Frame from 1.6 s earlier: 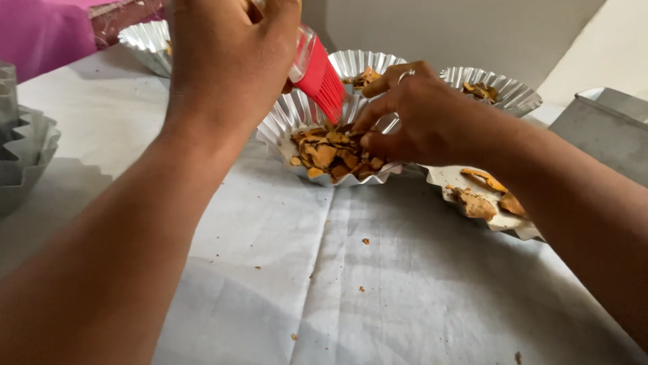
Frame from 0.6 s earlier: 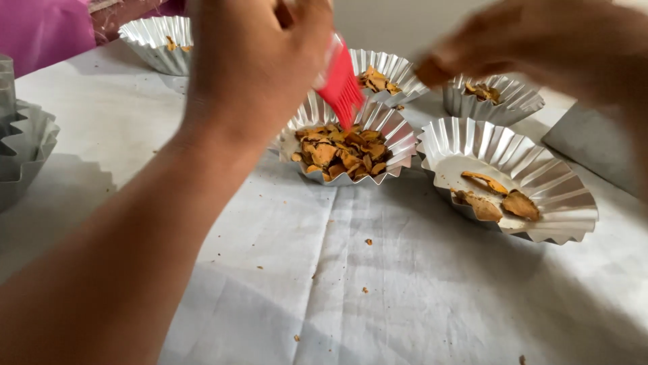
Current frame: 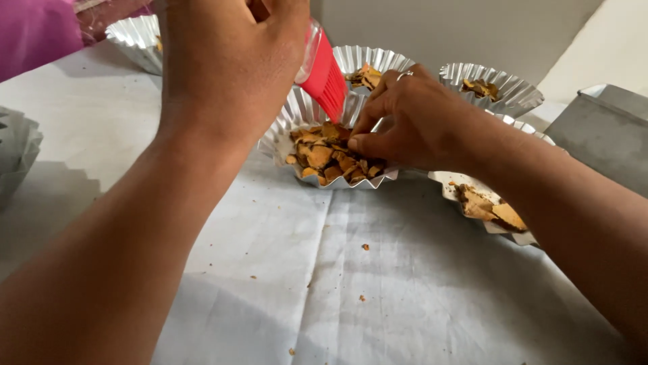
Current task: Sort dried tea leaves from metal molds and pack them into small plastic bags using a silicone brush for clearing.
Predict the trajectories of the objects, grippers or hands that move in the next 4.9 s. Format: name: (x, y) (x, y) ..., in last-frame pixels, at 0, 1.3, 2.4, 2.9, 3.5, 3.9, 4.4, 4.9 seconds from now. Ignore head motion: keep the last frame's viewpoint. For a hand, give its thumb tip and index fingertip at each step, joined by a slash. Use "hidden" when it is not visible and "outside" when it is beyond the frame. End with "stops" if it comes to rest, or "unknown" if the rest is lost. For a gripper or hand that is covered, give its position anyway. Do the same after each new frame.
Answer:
red silicone brush with clear handle: (318, 63) (312, 83) (306, 62) (318, 66) (316, 68) (310, 60) (339, 87) (316, 63)
dried orange-brown slice: (349, 140) (522, 211) hidden hidden hidden hidden hidden hidden
dried orange-brown slice: hidden hidden (337, 121) (367, 71) (524, 208) stops
left hand: outside/(279, 17) (290, 24)/(272, 17) (275, 1)/outside outside outside outside (324, 10)/(312, 13) outside
right hand: (364, 145)/(364, 143) (410, 125)/(405, 123) (347, 130)/(348, 126) (383, 77)/(372, 82) (422, 112)/(423, 112) (371, 127)/(363, 119) (423, 55)/(406, 52) (385, 134)/(394, 139)

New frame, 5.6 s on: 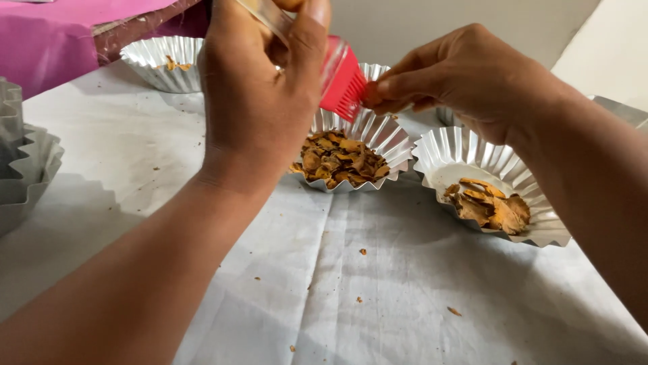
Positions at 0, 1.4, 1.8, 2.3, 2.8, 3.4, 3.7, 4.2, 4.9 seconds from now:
red silicone brush with clear handle: (338, 73) (325, 44) (307, 49) (314, 66) (327, 92) (313, 77) (307, 76) (314, 77) (315, 54)
dried orange-brown slice: hidden (374, 52) (464, 194) hidden hidden hidden hidden hidden hidden
pinch of dried orange-brown slices: hidden hidden hidden (356, 161) (365, 101) (475, 198) hidden hidden hidden
pinch of dried orange-brown slices: hidden hidden hidden hidden hidden hidden hidden (360, 159) (356, 87)
left hand: (326, 16)/(305, 16) outside/(291, 12) outside/(269, 34) outside/(271, 63) (302, 16)/(295, 24) (288, 6)/(275, 36) (276, 8)/(265, 31) (284, 7)/(273, 27) outside/(281, 43)
right hand: (383, 91)/(380, 90) (389, 40)/(371, 50) (402, 94)/(396, 96) (363, 172)/(369, 163) (373, 118)/(364, 112) (471, 144)/(460, 137) (365, 175)/(365, 136) (364, 161)/(365, 163) (369, 82)/(360, 82)

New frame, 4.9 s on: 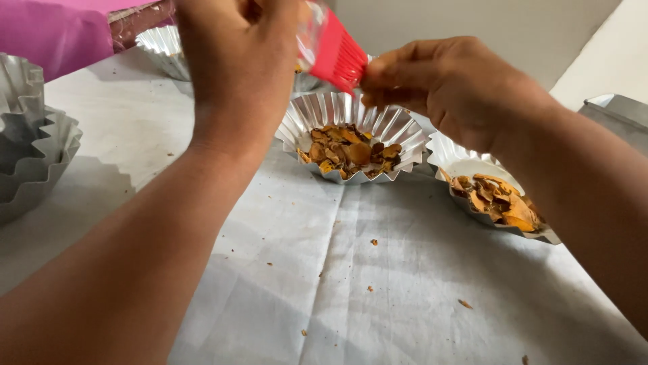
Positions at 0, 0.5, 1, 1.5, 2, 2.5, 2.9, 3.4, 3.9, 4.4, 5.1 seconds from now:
red silicone brush with clear handle: (328, 46) (340, 68) (315, 115) (335, 59) (339, 78) (329, 79) (332, 80) (344, 75) (338, 75) (339, 104) (328, 63)
pinch of dried orange-brown slices: (369, 81) (415, 38) (468, 177) hidden hidden hidden hidden hidden hidden hidden hidden
dried orange-brown slice: hidden hidden hidden (357, 115) (492, 131) (461, 175) hidden hidden hidden hidden hidden
pinch of dried orange-brown slices: hidden hidden hidden hidden hidden hidden (372, 153) (391, 105) (467, 103) hidden hidden
pinch of dried orange-brown slices: hidden hidden hidden hidden hidden hidden hidden hidden hidden (362, 154) (366, 134)
left hand: outside/(294, 33) outside/(302, 49) (303, 48)/(292, 38) outside/(297, 42) (320, 3)/(312, 32) (305, 3)/(300, 31) (310, 3)/(304, 31) outside/(314, 31) outside/(313, 54) (334, 31)/(321, 42) outside/(292, 42)
right hand: (381, 76)/(371, 76) (434, 29)/(414, 42) (406, 126)/(404, 115) (382, 110)/(379, 114) (490, 122)/(487, 132) (391, 162)/(379, 146) (390, 162)/(376, 156) (395, 94)/(381, 92) (477, 107)/(457, 105) (379, 164)/(370, 148) (382, 134)/(369, 120)

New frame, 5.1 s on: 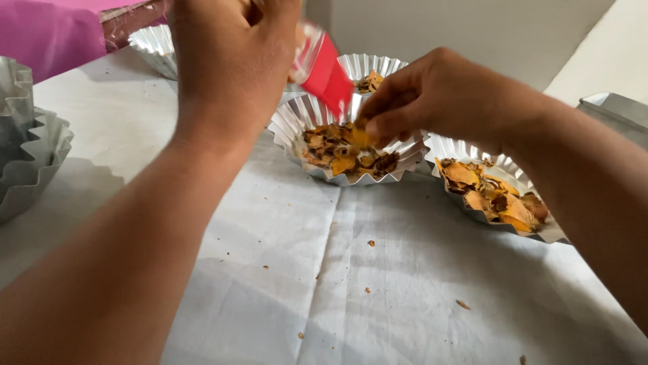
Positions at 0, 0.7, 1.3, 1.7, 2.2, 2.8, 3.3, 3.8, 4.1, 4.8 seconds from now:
red silicone brush with clear handle: (319, 63) (312, 69) (322, 87) (323, 88) (345, 68) (313, 75) (342, 117) (322, 92) (335, 60) (310, 107)
pinch of dried orange-brown slices: (359, 135) (470, 127) (477, 187) hidden hidden hidden hidden hidden hidden hidden
pinch of dried orange-brown slices: hidden hidden hidden (352, 152) (364, 111) (482, 118) hidden hidden hidden hidden
pinch of dried orange-brown slices: hidden hidden hidden hidden hidden hidden hidden (360, 151) (368, 112) (472, 166)
left hand: outside/(282, 41) outside/(277, 32) (313, 12)/(302, 35) (312, 21)/(299, 35) outside/(295, 58) outside/(278, 38) (334, 51)/(315, 59) (305, 21)/(297, 43) outside/(302, 22) (306, 39)/(302, 50)
right hand: (376, 134)/(363, 120) (476, 121)/(461, 127) (375, 165)/(372, 155) (369, 166)/(354, 162) (379, 106)/(365, 111) (475, 103)/(444, 101) (375, 167)/(372, 150) (380, 160)/(368, 156) (381, 111)/(365, 101) (486, 114)/(455, 107)

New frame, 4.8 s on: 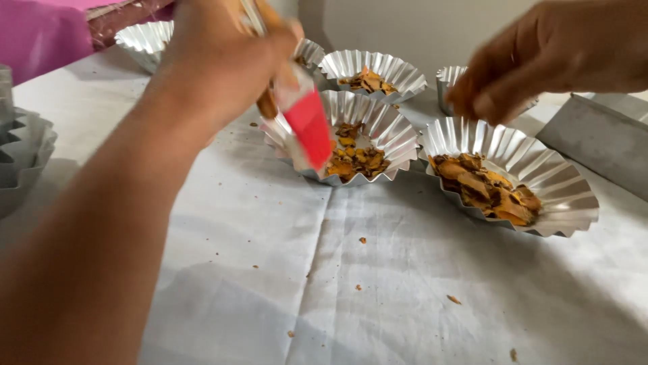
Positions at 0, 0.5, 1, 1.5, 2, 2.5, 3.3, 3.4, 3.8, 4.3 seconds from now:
red silicone brush with clear handle: (300, 106) (306, 87) (301, 92) (316, 54) (328, 74) (329, 120) (313, 74) (313, 75) (309, 73) (311, 39)
pinch of dried orange-brown slices: hidden hidden (353, 146) (365, 96) (391, 56) (475, 140) hidden hidden hidden hidden
pinch of dried orange-brown slices: hidden hidden hidden hidden hidden hidden (344, 159) (341, 159) (333, 149) (370, 90)
left hand: (295, 37)/(291, 48) (283, 16)/(292, 31) (277, 24)/(275, 32) outside/(298, 29) outside/(301, 15) (341, 74)/(321, 96) outside/(297, 41) (308, 4)/(294, 43) (302, 2)/(307, 15) outside/(276, 3)
right hand: (480, 111)/(449, 104) (365, 148)/(359, 139) (367, 157)/(354, 148) (368, 108)/(356, 90) (414, 71)/(392, 57) (498, 151)/(465, 146) (355, 169)/(362, 143) (366, 164)/(355, 150) (367, 144)/(345, 136) (384, 67)/(364, 74)

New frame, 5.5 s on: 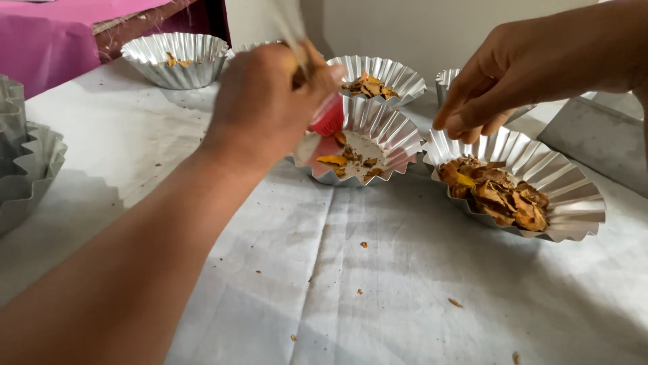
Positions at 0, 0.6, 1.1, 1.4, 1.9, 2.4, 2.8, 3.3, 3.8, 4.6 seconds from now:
red silicone brush with clear handle: (324, 106) (316, 126) (304, 90) (307, 92) (318, 68) (351, 135) (325, 124) (302, 84) (301, 87) (323, 90)
pinch of dried orange-brown crumbs: hidden (346, 163) (354, 167) (359, 167) (374, 76) (494, 133) hidden hidden hidden hidden
pinch of dried orange-brown crumbs: hidden hidden hidden hidden hidden hidden (373, 159) (346, 158) (351, 162) (398, 70)
left hand: (336, 72)/(308, 93) (319, 59)/(307, 75) (284, 22)/(278, 41) (292, 29)/(277, 49) outside/(290, 32) (353, 82)/(348, 98) (324, 70)/(319, 81) (270, 23)/(277, 23) (271, 27)/(273, 28) (309, 25)/(309, 38)
right hand: (454, 133)/(448, 143) (371, 171)/(369, 149) (370, 178)/(365, 172) (371, 175)/(366, 174) (394, 70)/(384, 70) (502, 138)/(488, 138) (441, 110)/(441, 108) (350, 167)/(352, 174) (362, 169)/(359, 172) (423, 68)/(407, 70)

